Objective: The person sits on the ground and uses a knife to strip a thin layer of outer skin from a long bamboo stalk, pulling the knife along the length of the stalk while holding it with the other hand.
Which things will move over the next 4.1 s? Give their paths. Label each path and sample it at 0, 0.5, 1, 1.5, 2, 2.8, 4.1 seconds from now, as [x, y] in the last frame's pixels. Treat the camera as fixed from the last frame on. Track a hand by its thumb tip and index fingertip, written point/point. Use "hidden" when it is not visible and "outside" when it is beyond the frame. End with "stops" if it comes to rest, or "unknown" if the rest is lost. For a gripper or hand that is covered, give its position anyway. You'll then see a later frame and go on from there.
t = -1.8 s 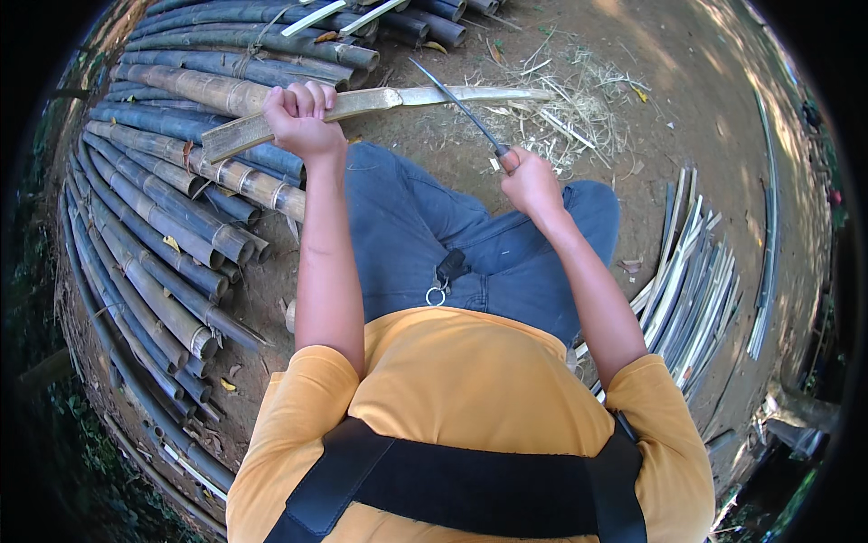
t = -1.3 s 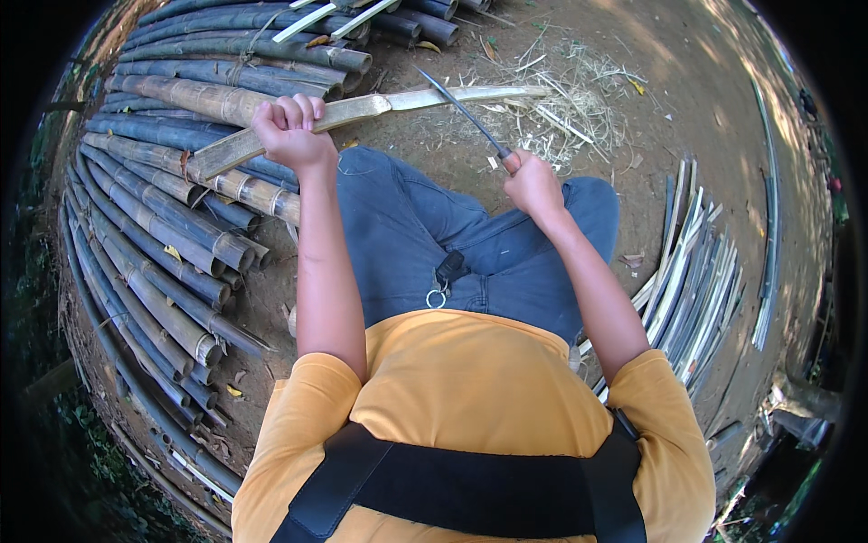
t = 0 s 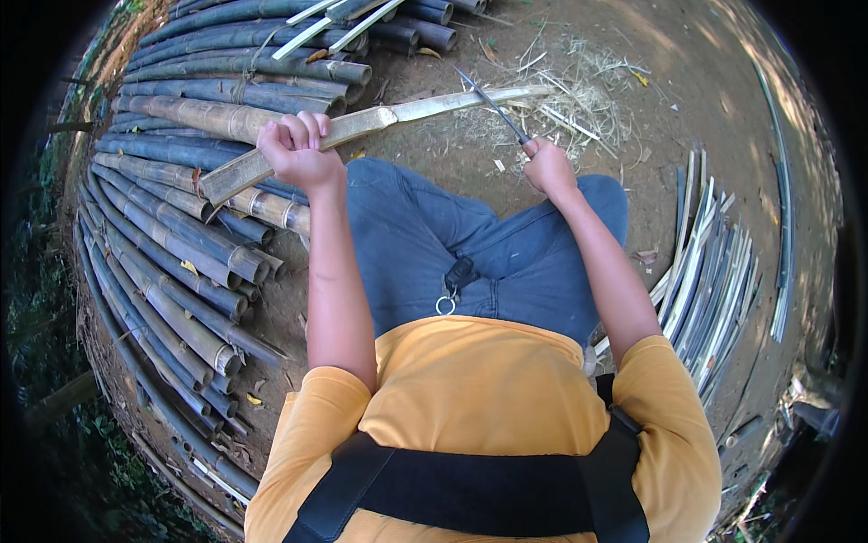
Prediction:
long knife with wooden handle: [499, 111] [473, 110] [538, 105] [539, 106] [431, 108] [452, 107] [506, 101]
right hand: [526, 150]/[529, 153] [520, 142]/[518, 143] [563, 131]/[564, 133] [569, 133]/[571, 135] [488, 175]/[493, 168] [502, 154]/[502, 151] [533, 137]/[534, 141]

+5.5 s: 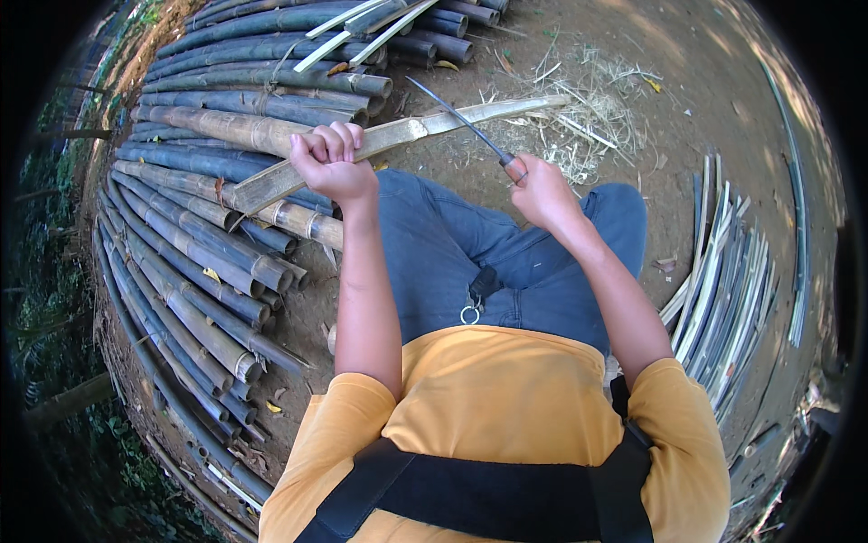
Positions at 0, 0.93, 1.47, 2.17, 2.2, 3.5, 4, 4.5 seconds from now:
long knife with wooden handle: [468, 125] [422, 142] [431, 127] [421, 125] [423, 122] [446, 129] [452, 128] [487, 120]
right hand: [518, 184]/[522, 179] [486, 195]/[487, 190] [494, 190]/[500, 183] [485, 186]/[485, 179] [488, 185]/[489, 178] [510, 178]/[510, 176] [506, 181]/[510, 177] [516, 177]/[520, 173]

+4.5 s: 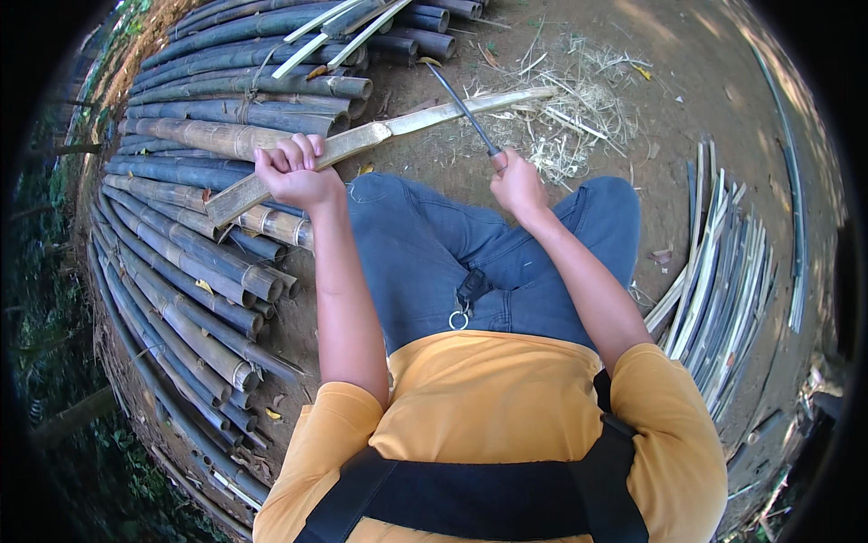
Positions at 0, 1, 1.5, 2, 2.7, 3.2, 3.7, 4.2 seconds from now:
pale split bamboo slat: [378, 132] [374, 114] [376, 125] [376, 121] [353, 131] [360, 130] [372, 131] [371, 128]
long knife with wooden handle: [468, 114] [429, 124] [469, 111] [455, 116] [429, 126] stops
left hand: [254, 149]/[283, 167] [241, 135]/[271, 143] [244, 151]/[279, 158] [247, 142]/[276, 153] [240, 155]/[263, 164] [243, 155]/[270, 166] [250, 156]/[278, 168] [247, 151]/[276, 162]
right hand: [501, 171]/[505, 166] [478, 193]/[483, 185] [489, 171]/[492, 163] [497, 164]/[499, 160] [475, 171]/[479, 166] [478, 177]/[480, 174] [487, 169]/[489, 168] [482, 163]/[484, 160]

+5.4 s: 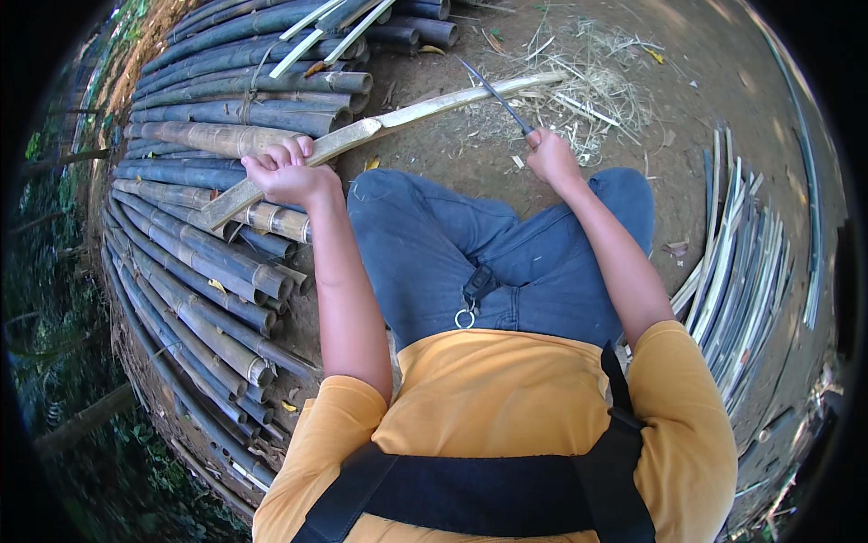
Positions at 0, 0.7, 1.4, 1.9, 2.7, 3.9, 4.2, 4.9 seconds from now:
pale split bamboo slat: [370, 128] [367, 135] [359, 132] [353, 127] [350, 119] stops
long knife with wooden handle: [502, 102] [476, 116] [469, 125] [481, 117] [526, 94] [525, 83] [538, 83] [510, 88]
left hand: [241, 160]/[272, 169] [246, 168]/[274, 178] [242, 167]/[270, 176] [238, 160]/[263, 165] [233, 149]/[259, 154] [224, 141]/[253, 147] stops
right hand: [531, 148]/[534, 145] [528, 155]/[532, 158] [522, 166]/[526, 164] [527, 156]/[533, 153] [550, 131]/[553, 129] [552, 119]/[553, 121] [557, 119]/[558, 122] [541, 123]/[543, 128]

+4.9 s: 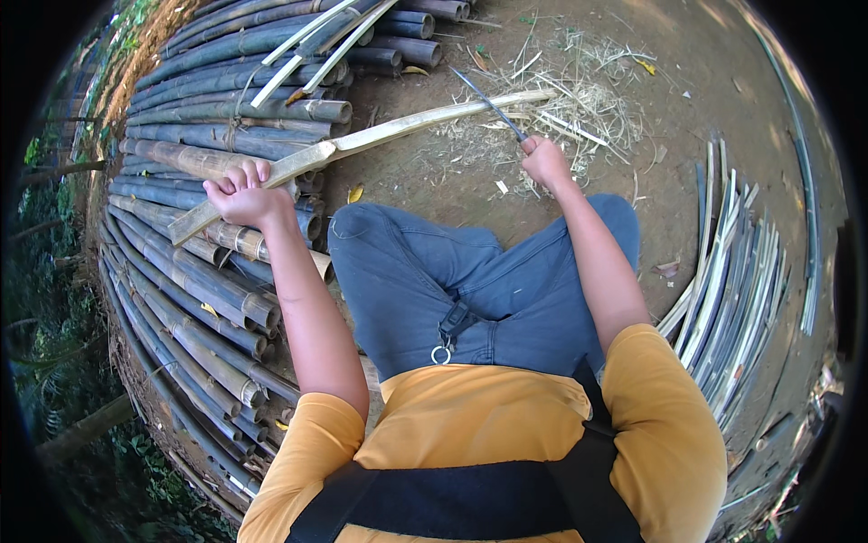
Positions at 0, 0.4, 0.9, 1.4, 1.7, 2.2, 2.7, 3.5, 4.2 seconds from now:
long knife with wooden handle: [494, 109] [472, 117] [504, 110] [510, 105] [515, 105] [474, 118] [482, 113] [497, 109] [512, 97]

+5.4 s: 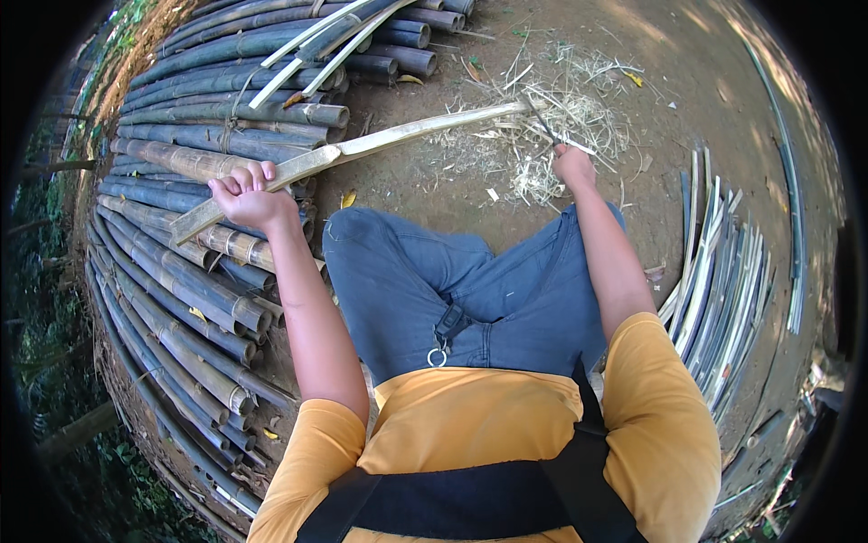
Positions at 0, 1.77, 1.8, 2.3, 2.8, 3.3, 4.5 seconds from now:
pale split bamboo slat: [330, 155] [337, 180] [336, 180] [340, 177] [349, 176] stops
long knife with wooden handle: [542, 124] [402, 171] [398, 171] [414, 163] [453, 147] [455, 150] [502, 134]
left hand: [208, 184]/[233, 188] [229, 204]/[263, 211] [230, 204]/[263, 210] [220, 204]/[262, 210] [223, 206]/[269, 210] [215, 196]/[255, 198] [216, 208]/[256, 212]
right hand: [561, 149]/[562, 154] [459, 220]/[461, 219] [457, 221]/[459, 220] [464, 224]/[468, 222] [495, 205]/[499, 206] [495, 213]/[496, 208] [517, 163]/[522, 168]

